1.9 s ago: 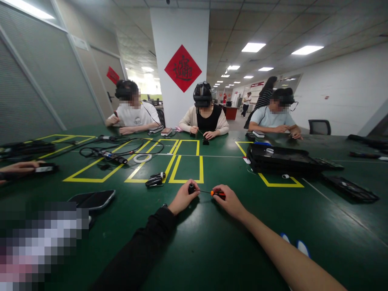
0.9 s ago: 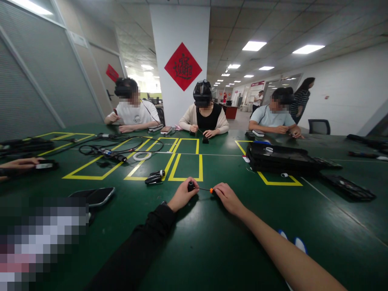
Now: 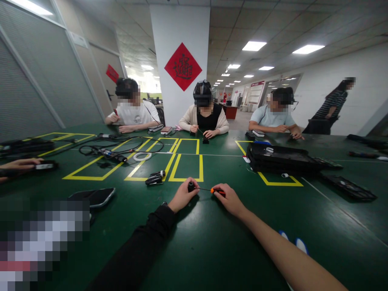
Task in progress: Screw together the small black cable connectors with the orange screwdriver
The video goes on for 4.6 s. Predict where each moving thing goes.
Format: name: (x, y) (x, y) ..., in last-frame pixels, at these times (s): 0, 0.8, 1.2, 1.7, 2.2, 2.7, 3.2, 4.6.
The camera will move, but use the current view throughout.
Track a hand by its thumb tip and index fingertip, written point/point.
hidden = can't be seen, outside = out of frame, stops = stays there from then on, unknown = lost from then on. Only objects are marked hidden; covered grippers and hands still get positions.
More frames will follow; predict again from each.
orange and black screwdriver: (215, 191) (214, 191) (215, 192) (213, 192) (212, 201) stops
right hand: (216, 193)/(212, 190) (214, 195)/(212, 191) (214, 194)/(212, 191) (215, 192)/(215, 188) (209, 199)/(208, 197) (208, 203)/(205, 197) (207, 205)/(204, 201) (210, 203)/(205, 200)

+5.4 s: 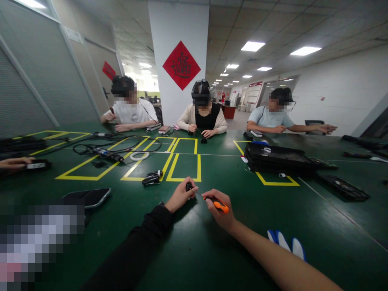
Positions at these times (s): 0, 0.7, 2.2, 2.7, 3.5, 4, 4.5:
orange and black screwdriver: (212, 201) (214, 198) (218, 186) (218, 184) (202, 184) (201, 185) (205, 186)
small black cable connector: (189, 188) (190, 193) (184, 190) (184, 188) stops
left hand: (198, 187)/(195, 187) (195, 189)/(196, 186) (188, 182)/(188, 181) (187, 178)/(188, 181) (191, 182)/(190, 183) (190, 181)/(189, 183) unknown
right hand: (209, 201)/(203, 198) (212, 198)/(207, 196) (222, 183)/(218, 184) (224, 182)/(218, 182) (123, 233)/(106, 217) (80, 233)/(53, 222) (183, 177)/(176, 171)

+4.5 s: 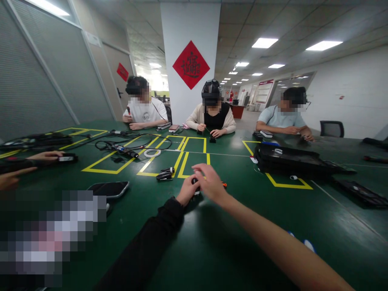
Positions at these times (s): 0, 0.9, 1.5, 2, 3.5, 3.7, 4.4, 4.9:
orange and black screwdriver: (216, 185) (222, 188) (222, 188) (224, 188) (224, 188) (224, 189) stops
small black cable connector: (197, 184) (201, 182) (201, 183) (203, 184) (202, 184) (201, 184) (207, 189) (211, 192)
right hand: (197, 175)/(191, 169) (224, 191)/(223, 188) (224, 191)/(220, 188) (224, 190)/(222, 189) (224, 192)/(222, 188) (224, 192)/(222, 189) (226, 192)/(226, 191) (225, 194)/(222, 190)

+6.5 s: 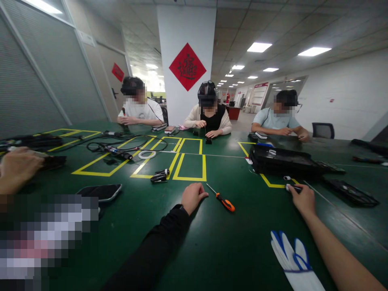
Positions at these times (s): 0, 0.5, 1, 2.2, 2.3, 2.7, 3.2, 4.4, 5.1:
small black cable connector: (295, 189) (312, 192) stops
left hand: (209, 194)/(203, 194) (207, 196)/(202, 195) (202, 195)/(200, 195) (210, 194)/(210, 184) (209, 193)/(208, 182) (207, 191)/(205, 181) (207, 191)/(205, 181) (207, 190)/(205, 181) (168, 176)/(152, 178)
right hand: (288, 185)/(294, 186) (306, 193)/(313, 192) (310, 186)/(321, 185) (274, 182)/(272, 180) (292, 186)/(292, 184) (322, 196)/(322, 195) (325, 195)/(324, 193) (309, 193)/(315, 190) (228, 203)/(233, 198)

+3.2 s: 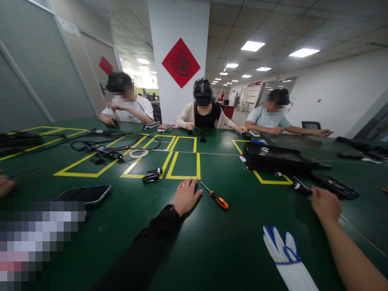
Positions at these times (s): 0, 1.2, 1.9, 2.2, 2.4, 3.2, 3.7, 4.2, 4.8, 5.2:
orange and black screwdriver: (215, 197) (215, 197) (215, 197) (212, 192) (213, 185) (210, 192) (211, 188) (214, 194) (212, 199) (213, 197)
small black cable connector: (152, 177) (152, 177) (152, 175) (163, 177) (194, 185) (190, 183) (188, 180) (192, 188) stops
left hand: (201, 189)/(199, 179) (201, 189)/(199, 180) (161, 175)/(143, 178) (171, 177)/(161, 175) (199, 187)/(194, 178) (192, 175)/(195, 174) (194, 178)/(195, 175) (192, 177)/(199, 180) stops
right hand: (313, 190)/(312, 188) (299, 188)/(304, 186) (222, 201)/(227, 196) (212, 194)/(215, 198) (207, 187)/(208, 194) (211, 189)/(207, 197) (212, 190)/(213, 187) (212, 195)/(211, 193) (209, 201)/(206, 196) (211, 200)/(209, 196)

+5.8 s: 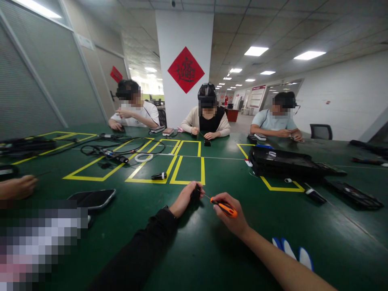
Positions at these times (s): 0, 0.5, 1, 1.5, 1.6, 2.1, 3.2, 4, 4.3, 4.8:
orange and black screwdriver: (219, 205) (220, 204) (220, 201) (220, 202) (220, 201) (219, 203) (217, 196) stops
left hand: (195, 182)/(202, 187) (202, 188)/(204, 188) (205, 195)/(203, 188) (204, 196)/(203, 189) (204, 196)/(203, 189) (204, 195)/(202, 188) (199, 192)/(199, 185) stops
right hand: (216, 207)/(214, 203) (217, 203)/(215, 200) (219, 202)/(217, 198) (219, 202)/(217, 200) (219, 203)/(217, 200) (218, 206)/(216, 202) (221, 201)/(215, 191) (219, 197)/(214, 194) stops

